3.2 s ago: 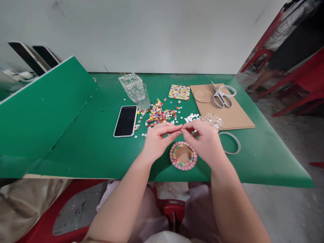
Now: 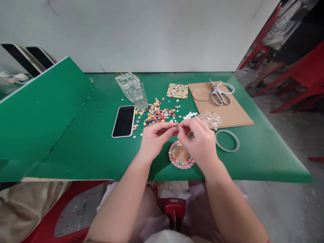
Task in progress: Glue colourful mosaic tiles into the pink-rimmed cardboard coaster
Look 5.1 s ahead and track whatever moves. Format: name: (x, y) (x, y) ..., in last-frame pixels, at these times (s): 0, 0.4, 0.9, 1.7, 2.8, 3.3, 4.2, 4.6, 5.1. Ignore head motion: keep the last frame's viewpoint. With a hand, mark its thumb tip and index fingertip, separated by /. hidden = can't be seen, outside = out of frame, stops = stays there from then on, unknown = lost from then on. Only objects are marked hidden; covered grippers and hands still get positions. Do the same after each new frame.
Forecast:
left hand: (177, 129)/(177, 124) (175, 128)/(175, 124) (177, 131)/(173, 127) (175, 129)/(175, 126) (177, 132)/(175, 128) (178, 133)/(176, 128) (178, 134)/(177, 128) (178, 136)/(176, 134) (176, 135)/(176, 137)
right hand: (184, 127)/(180, 130) (187, 125)/(186, 126) (186, 126)/(184, 127) (198, 125)/(186, 119) (182, 130)/(180, 132) (180, 130)/(179, 130) (179, 129)/(179, 131) (178, 131)/(178, 133) (177, 132)/(177, 134)

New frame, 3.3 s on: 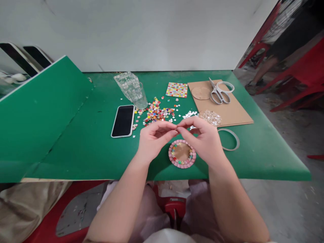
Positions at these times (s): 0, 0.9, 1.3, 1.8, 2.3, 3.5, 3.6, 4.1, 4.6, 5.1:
small mosaic tile: (177, 129) (176, 129) (176, 132) (175, 133) (175, 133) (176, 131) (177, 132) (183, 140) hidden hidden
left hand: (177, 133)/(175, 127) (177, 133)/(176, 128) (177, 135)/(176, 133) (175, 134)/(176, 136) (178, 136)/(174, 135) (177, 134)/(176, 135) (178, 135)/(177, 135) (183, 143)/(185, 139) (180, 143)/(180, 141) (173, 140)/(171, 141)
right hand: (179, 130)/(178, 129) (178, 128)/(178, 131) (178, 130)/(177, 133) (176, 131)/(176, 134) (177, 130)/(177, 133) (178, 131)/(173, 128) (178, 131)/(174, 128) (194, 128)/(192, 126) (190, 135)/(188, 133) (184, 140)/(180, 137)

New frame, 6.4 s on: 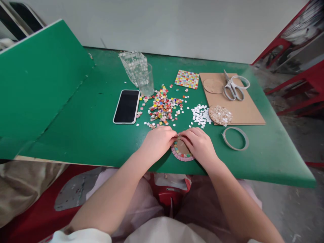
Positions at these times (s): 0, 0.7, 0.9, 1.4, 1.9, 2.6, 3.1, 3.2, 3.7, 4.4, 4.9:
left hand: (175, 137)/(177, 139) (176, 138)/(178, 139) (175, 139)/(179, 142) (175, 140)/(179, 143) (176, 140)/(179, 142) (178, 137)/(179, 132) (179, 138)/(181, 136) stops

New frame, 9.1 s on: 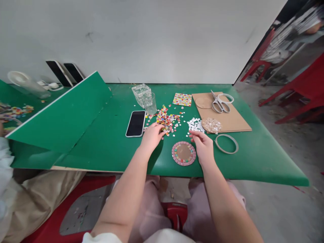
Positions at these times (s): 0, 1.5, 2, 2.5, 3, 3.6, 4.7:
left hand: (164, 132)/(165, 128) (153, 127)/(159, 123) (156, 126)/(159, 123) (154, 127)/(157, 120) (157, 133)/(159, 133) (156, 129)/(159, 128) (155, 131)/(159, 129)
right hand: (194, 136)/(190, 132) (191, 137)/(186, 134) (190, 138)/(185, 135) stops

